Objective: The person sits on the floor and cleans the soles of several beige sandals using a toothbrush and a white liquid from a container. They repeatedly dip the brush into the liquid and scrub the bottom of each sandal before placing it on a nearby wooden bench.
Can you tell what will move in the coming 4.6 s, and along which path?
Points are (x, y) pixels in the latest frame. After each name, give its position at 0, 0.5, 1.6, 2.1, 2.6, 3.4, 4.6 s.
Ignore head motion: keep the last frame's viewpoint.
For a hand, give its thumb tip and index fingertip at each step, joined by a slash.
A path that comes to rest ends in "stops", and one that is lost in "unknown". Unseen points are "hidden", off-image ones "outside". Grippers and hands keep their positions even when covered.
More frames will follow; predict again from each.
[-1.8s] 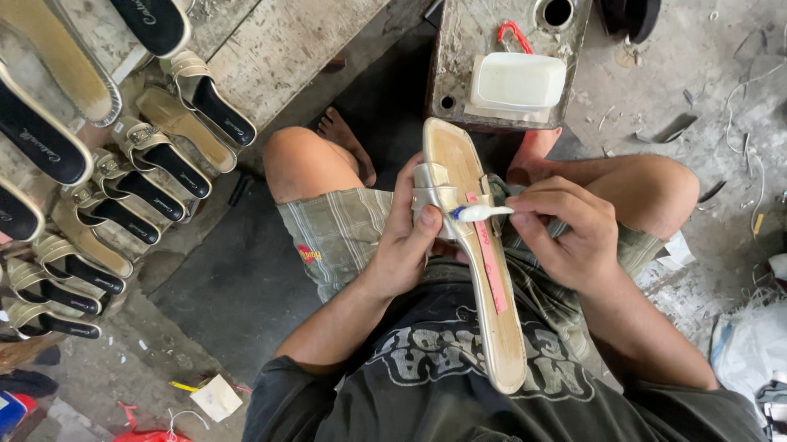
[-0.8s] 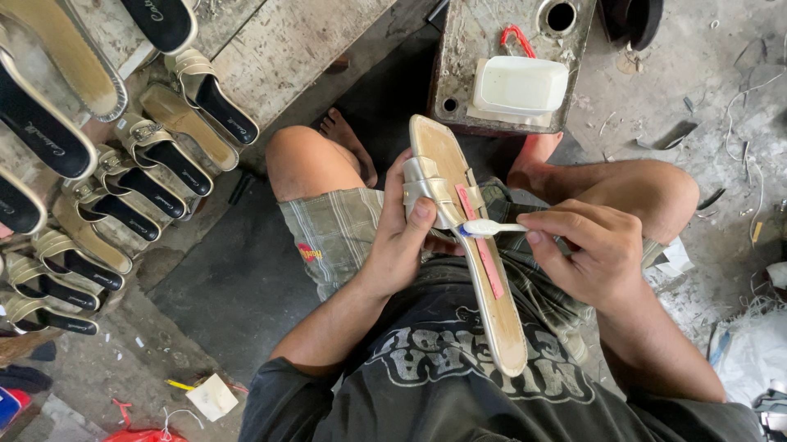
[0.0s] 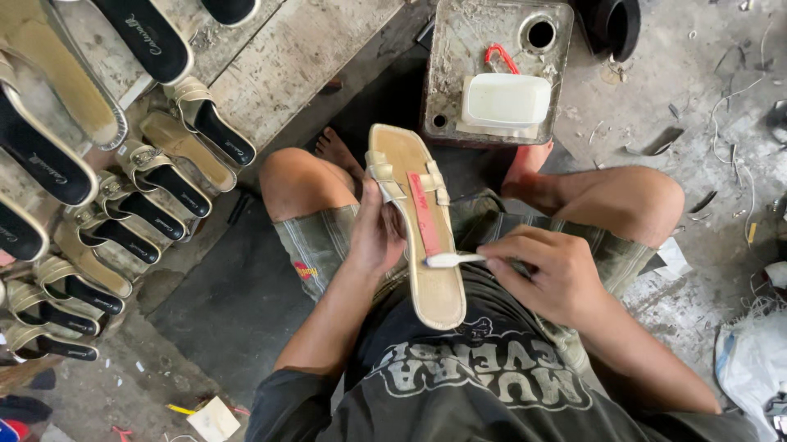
white and blue toothbrush: (477, 258) (530, 90) (477, 231) (488, 219) (529, 283) (544, 88) (477, 244)
beige sandal with pink strip: (418, 223) (445, 239) (423, 195) (442, 217) (419, 179) (417, 177) (425, 195)
left hand: (369, 181)/(403, 153) (415, 200)/(430, 187) (395, 178)/(374, 132) (419, 197)/(400, 147) (380, 166)/(366, 141) (451, 222)/(407, 165) (437, 193)/(414, 189)
right hand: (490, 259)/(486, 248) (528, 98)/(530, 95) (485, 233)/(484, 225) (500, 219)/(496, 210) (482, 292)/(507, 251) (535, 103)/(531, 97) (486, 248)/(478, 241)

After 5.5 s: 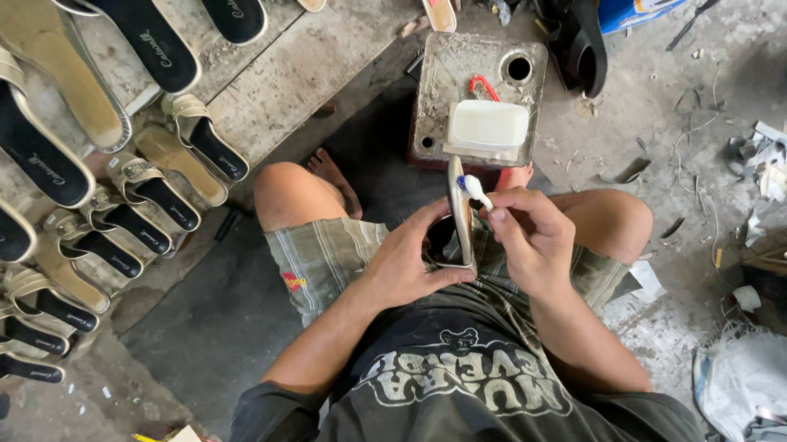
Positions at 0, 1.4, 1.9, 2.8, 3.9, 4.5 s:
white and blue toothbrush: (488, 204) (501, 240) (486, 255) (486, 235) (497, 167) (588, 84)
beige sandal with pink strip: (457, 221) (441, 212) (437, 207) (460, 221) (470, 181) (376, 18)
left hand: (470, 279)/(449, 196) (448, 271)/(433, 171) (422, 228)/(428, 176) (430, 235)/(446, 195) (438, 185)/(433, 119) (362, 35)/(337, 16)
right hand: (497, 211)/(496, 202) (509, 240)/(507, 235) (496, 245)/(495, 242) (500, 229)/(498, 223) (481, 114)/(460, 123) (567, 84)/(558, 98)

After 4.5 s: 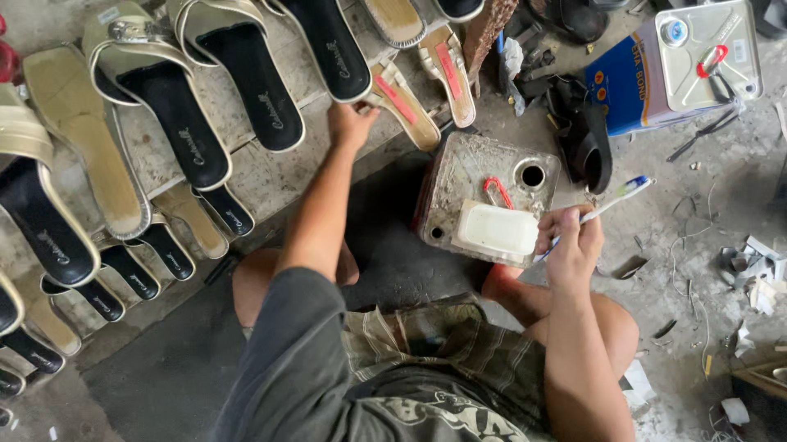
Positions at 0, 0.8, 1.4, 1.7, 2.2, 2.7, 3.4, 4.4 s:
white and blue toothbrush: (594, 214) (586, 219) (575, 228) (588, 252) (477, 297) (514, 256) (541, 289) (473, 357)
beige sandal with pink strip: (398, 104) (422, 101) (423, 117) stops
beige sandal with pink strip: (226, 206) (226, 206) (215, 213) (204, 226) (338, 349) (382, 393) (401, 441) outside
left hand: (382, 108)/(361, 86) (405, 110)/(379, 78) (267, 220)/(245, 219) (243, 216)/(247, 212) (396, 342)/(376, 289) (371, 298)/(378, 269) (424, 350)/(387, 308) (451, 382)/(423, 362)
right hand: (574, 209)/(564, 218) (555, 222)/(555, 231) (540, 232)/(550, 240) (548, 253)/(558, 262) (430, 327)/(447, 317) (525, 274)/(533, 259) (556, 306)/(552, 290) (483, 362)/(479, 353)

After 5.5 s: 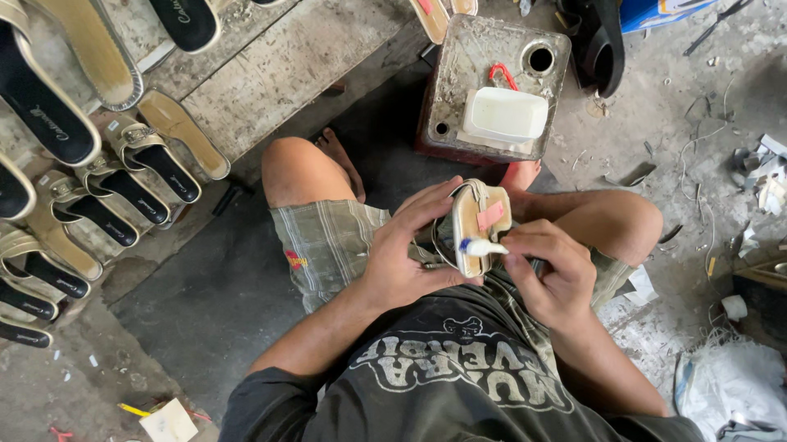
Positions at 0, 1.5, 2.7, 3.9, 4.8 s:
white and blue toothbrush: (502, 249) (566, 247) (543, 156) (502, 236) (506, 243)
beige sandal with pink strip: (477, 226) (494, 269) (441, 236) (467, 264) (467, 258)
left hand: (475, 282)/(454, 199) (455, 251)/(467, 194) (408, 214)/(406, 164) (447, 243)/(436, 176) (446, 237)/(427, 172)
right hand: (507, 252)/(511, 245) (570, 226)/(568, 223) (557, 164)/(562, 156) (510, 233)/(514, 225) (526, 245)/(525, 234)

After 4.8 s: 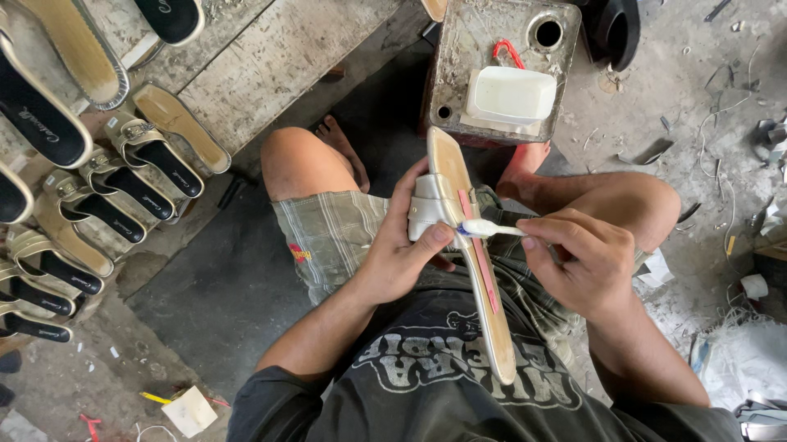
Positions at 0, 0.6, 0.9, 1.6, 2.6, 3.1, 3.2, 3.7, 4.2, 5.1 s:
white and blue toothbrush: (509, 231) (499, 232) (499, 231) (506, 230) (561, 128) (553, 137) (545, 154) (476, 190) (477, 196) (583, 185)
beige sandal with pink strip: (467, 248) (468, 254) (466, 248) (464, 245) (422, 219) (409, 177) (413, 172) (439, 173) (430, 164) (496, 156)
left hand: (444, 227)/(425, 159) (434, 222)/(423, 160) (433, 219)/(416, 155) (434, 222)/(411, 160) (392, 182)/(423, 171) (380, 154)/(411, 144) (382, 149)/(412, 135) (402, 156)/(404, 123) (394, 153)/(391, 118) (468, 195)/(442, 129)
right hand: (531, 233)/(529, 222) (512, 229)/(514, 221) (516, 232)/(517, 222) (523, 229)/(524, 220) (551, 125)/(554, 121) (570, 141)/(575, 134) (556, 162)/(557, 153) (487, 194)/(489, 186) (488, 199)/(490, 191) (539, 174)/(561, 171)

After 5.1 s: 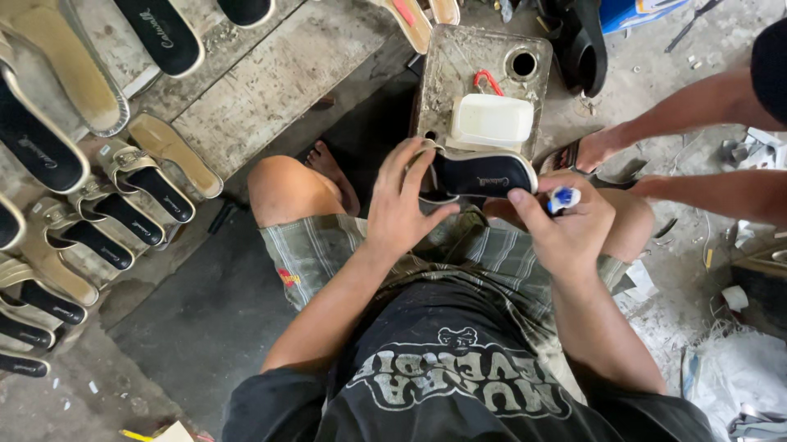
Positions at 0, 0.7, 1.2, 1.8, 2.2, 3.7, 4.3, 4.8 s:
white and blue toothbrush: (559, 201) (513, 118) (474, 243) (467, 257) (474, 253) (500, 243) (527, 159) (534, 159)
beige sandal with pink strip: (477, 174) (406, 192) (422, 203) (423, 198) (434, 201) (457, 223) (462, 246) (409, 193)
left hand: (452, 212)/(425, 149) (433, 215)/(390, 168) (438, 206)/(410, 201) (431, 205)/(411, 191) (444, 220)/(422, 180) (457, 292)/(440, 186) (427, 269)/(456, 208) (383, 186)/(404, 189)
right hand: (519, 191)/(539, 188) (522, 128)/(522, 122) (485, 251)/(477, 240) (473, 261)/(469, 252) (478, 258)/(477, 250) (502, 243)/(506, 236) (531, 167)/(531, 161) (523, 159)/(521, 151)

